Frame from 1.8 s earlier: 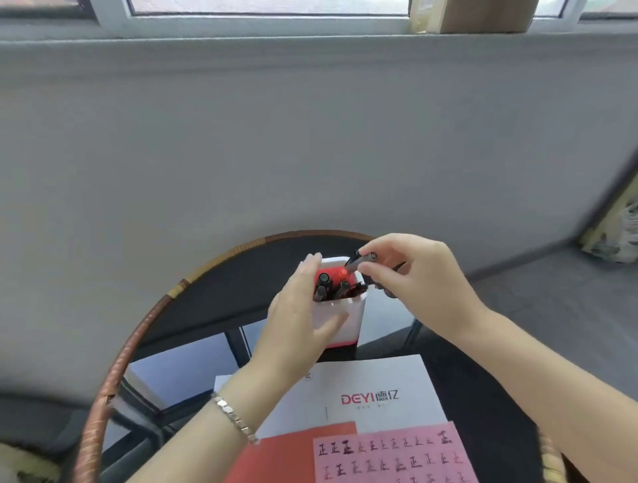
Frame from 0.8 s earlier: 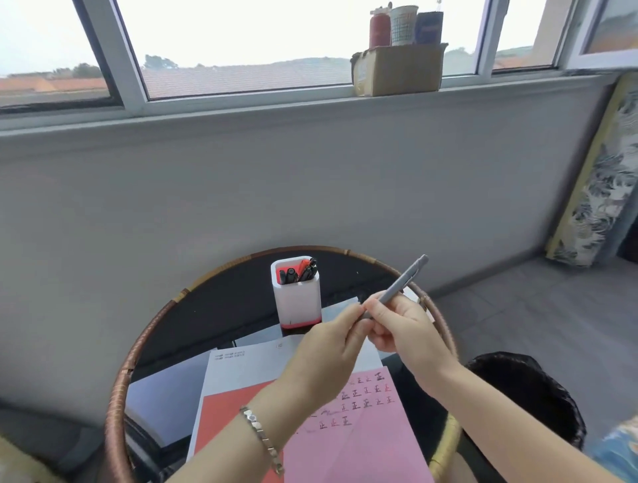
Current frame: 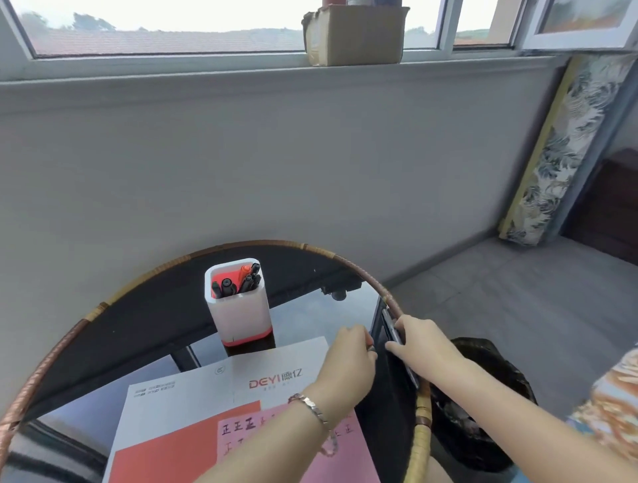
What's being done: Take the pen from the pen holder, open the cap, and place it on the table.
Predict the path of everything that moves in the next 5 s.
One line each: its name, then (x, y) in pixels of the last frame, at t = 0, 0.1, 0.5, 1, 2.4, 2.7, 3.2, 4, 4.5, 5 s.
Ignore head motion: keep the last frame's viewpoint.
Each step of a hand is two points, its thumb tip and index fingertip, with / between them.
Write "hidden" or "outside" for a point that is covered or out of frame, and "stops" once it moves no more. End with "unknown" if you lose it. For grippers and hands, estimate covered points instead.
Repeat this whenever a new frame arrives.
gray pen: (397, 341) (399, 340) (364, 375) stops
slim black marker: hidden hidden hidden (210, 291) (252, 322) (274, 316) (305, 315) (356, 350) (320, 376) (320, 376)
slim black marker cap: hidden hidden hidden hidden (265, 346) hidden hidden (337, 349) (348, 368) (348, 368)
left hand: (369, 342)/(369, 338) (382, 343)/(380, 336) (354, 335)/(359, 323) (217, 357)/(231, 340) (266, 337)/(283, 322) (285, 338)/(293, 364) (277, 333)/(289, 342) (340, 344)/(338, 340) (289, 335)/(297, 331) (196, 338)/(210, 329)
right hand: (385, 337)/(395, 326) (386, 333)/(397, 330) (359, 303)/(357, 300) (242, 278)/(245, 264) (289, 298)/(283, 313) (276, 328)/(276, 345) (322, 300)/(324, 319) (365, 323)/(367, 312) (301, 285)/(294, 279) (245, 272)/(242, 267)

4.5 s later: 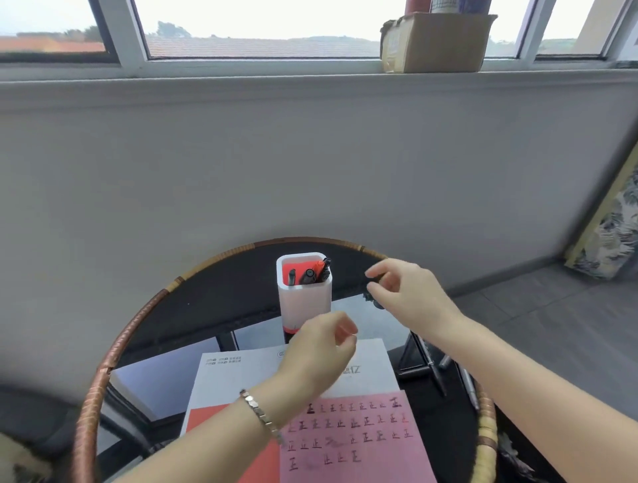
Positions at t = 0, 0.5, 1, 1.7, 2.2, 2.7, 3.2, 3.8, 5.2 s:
red marker: (319, 268) (317, 266) (317, 283) (378, 308) (371, 316) (395, 355) (399, 356) (393, 372) (393, 372)
red marker cap: hidden hidden (300, 283) hidden hidden (291, 352) (354, 355) (384, 357) (384, 357)
slim black marker: hidden hidden hidden hidden hidden hidden hidden (322, 266) (370, 298)
left hand: (355, 330)/(362, 327) (272, 318)/(284, 312) (333, 292)/(335, 270) (348, 332)/(354, 355) (359, 345)/(373, 356) (302, 340)/(304, 330) (361, 344)/(364, 335) (351, 332)/(355, 324) (346, 320)/(354, 320)
right hand: (372, 283)/(365, 276) (317, 264)/(313, 259) (320, 274)/(305, 263) (350, 305)/(347, 332) (348, 319)/(345, 343) (375, 351)/(385, 319) (390, 322)/(393, 322) (370, 297)/(363, 284) (351, 296)/(340, 310)

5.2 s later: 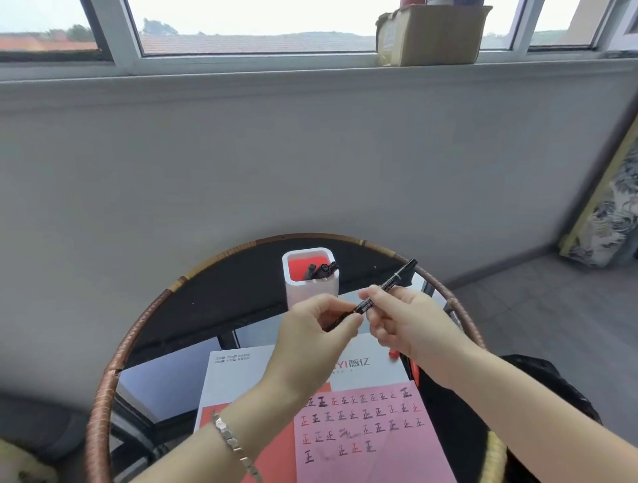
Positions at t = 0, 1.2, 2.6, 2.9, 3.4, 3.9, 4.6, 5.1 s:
slim black marker: (381, 290) (385, 335) (376, 346) stops
slim black marker cap: (339, 321) (328, 347) (364, 340) stops
thick silver and black marker: (323, 270) (323, 270) (317, 248) (319, 308) (369, 279) (372, 288) (362, 318) (363, 332)
thick black marker cap: hidden hidden (332, 213) (312, 277) (318, 308) (335, 320) (283, 332) (327, 334)
left hand: (357, 313)/(366, 312) (336, 342)/(338, 341) (313, 297)/(306, 267) (336, 285)/(335, 277) (345, 301)/(349, 295) (356, 310)/(362, 316) (289, 331)/(296, 306) (326, 333)/(329, 321)
right hand: (362, 289)/(351, 303) (375, 318)/(373, 320) (331, 214)/(326, 198) (330, 277)/(320, 258) (359, 270)/(358, 289) (356, 282)/(357, 303) (351, 301)/(364, 303) (349, 313)/(349, 309)

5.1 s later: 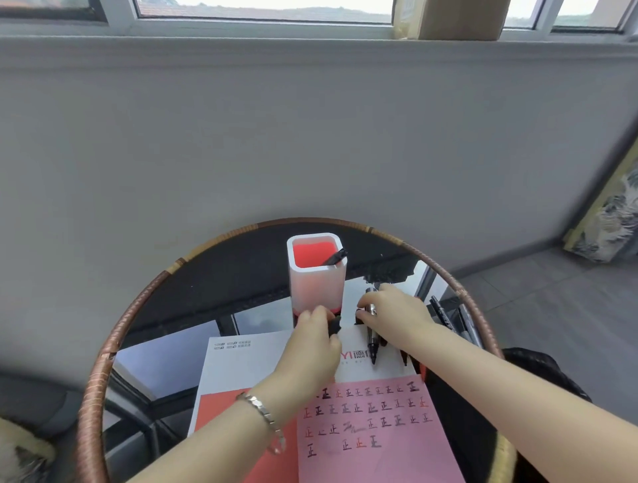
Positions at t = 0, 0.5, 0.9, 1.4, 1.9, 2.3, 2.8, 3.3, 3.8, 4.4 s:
thick black marker cap: (334, 325) (359, 337) stops
slim black marker: (335, 257) (336, 256) (332, 259) (341, 238) (336, 300) (368, 296) (372, 300) (367, 313) (351, 324) (351, 324)
slim black marker cap: hidden hidden hidden (357, 211) (307, 297) (337, 322) (304, 324) (271, 325) (277, 333) (339, 331)
slim black marker: hidden hidden hidden (336, 260) (336, 260) (336, 260) (336, 260) (336, 260) (336, 260) (355, 233)
left hand: (331, 323)/(335, 310) (333, 316)/(330, 310) (296, 307)/(306, 300) (328, 291)/(324, 252) (340, 301)/(340, 300) (331, 320)/(343, 309) (344, 321)/(338, 337) (284, 305)/(288, 311) (285, 323)/(290, 322) (344, 323)/(343, 314)
right hand: (356, 302)/(355, 298) (346, 253)/(335, 233) (335, 259)/(334, 250) (350, 214)/(347, 207) (346, 285)/(331, 312) (371, 285)/(363, 294) (340, 307)/(339, 309) (357, 289)/(360, 302) (340, 261)/(341, 235) (382, 215)/(376, 210)

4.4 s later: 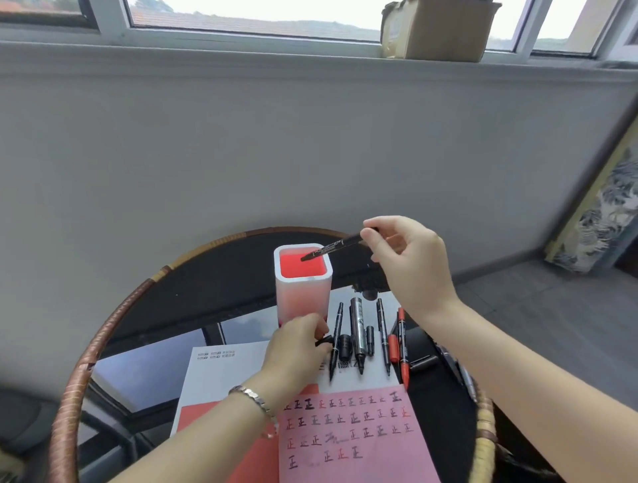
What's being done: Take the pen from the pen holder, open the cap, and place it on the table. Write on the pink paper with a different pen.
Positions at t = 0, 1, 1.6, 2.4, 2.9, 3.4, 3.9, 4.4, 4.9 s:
slim black marker: (339, 245) (361, 322) (370, 344) (402, 371) (431, 431) (430, 427) (422, 430) stops
slim black marker cap: hidden hidden (316, 367) (241, 363) stops
left hand: (329, 333)/(328, 324) (326, 333)/(327, 345) (340, 357)/(358, 355) (302, 402)/(300, 365) outside/(370, 472) outside/(371, 471) outside/(377, 458) stops
right hand: (365, 227)/(360, 223) (323, 312)/(335, 332) (326, 333)/(350, 351) (379, 345)/(384, 330) (386, 384)/(378, 407) (378, 394)/(391, 442) (376, 407)/(383, 448) (378, 408)/(383, 444) (379, 414)/(389, 453)

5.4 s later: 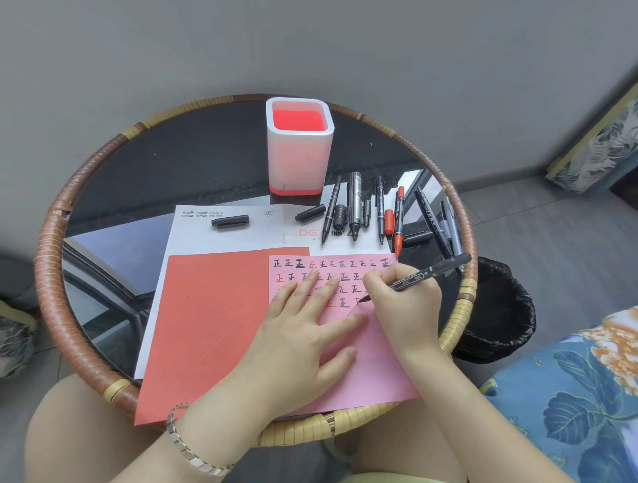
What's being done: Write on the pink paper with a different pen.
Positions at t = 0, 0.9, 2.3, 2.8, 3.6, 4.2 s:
slim black marker: (331, 211) (331, 211) (331, 211) (326, 214) (326, 205) (471, 223)
slim black marker: (415, 278) (417, 278) (257, 223) stops
left hand: (351, 345)/(360, 315) (351, 346)/(360, 316) (325, 337)/(321, 297) (326, 335)/(320, 296) (331, 331)/(330, 283) (334, 334)/(317, 301)
right hand: (372, 276)/(375, 299) (374, 277)/(383, 303) (337, 182)/(333, 186) (324, 197)/(338, 199) (323, 184)/(344, 187) (446, 191)/(432, 227)

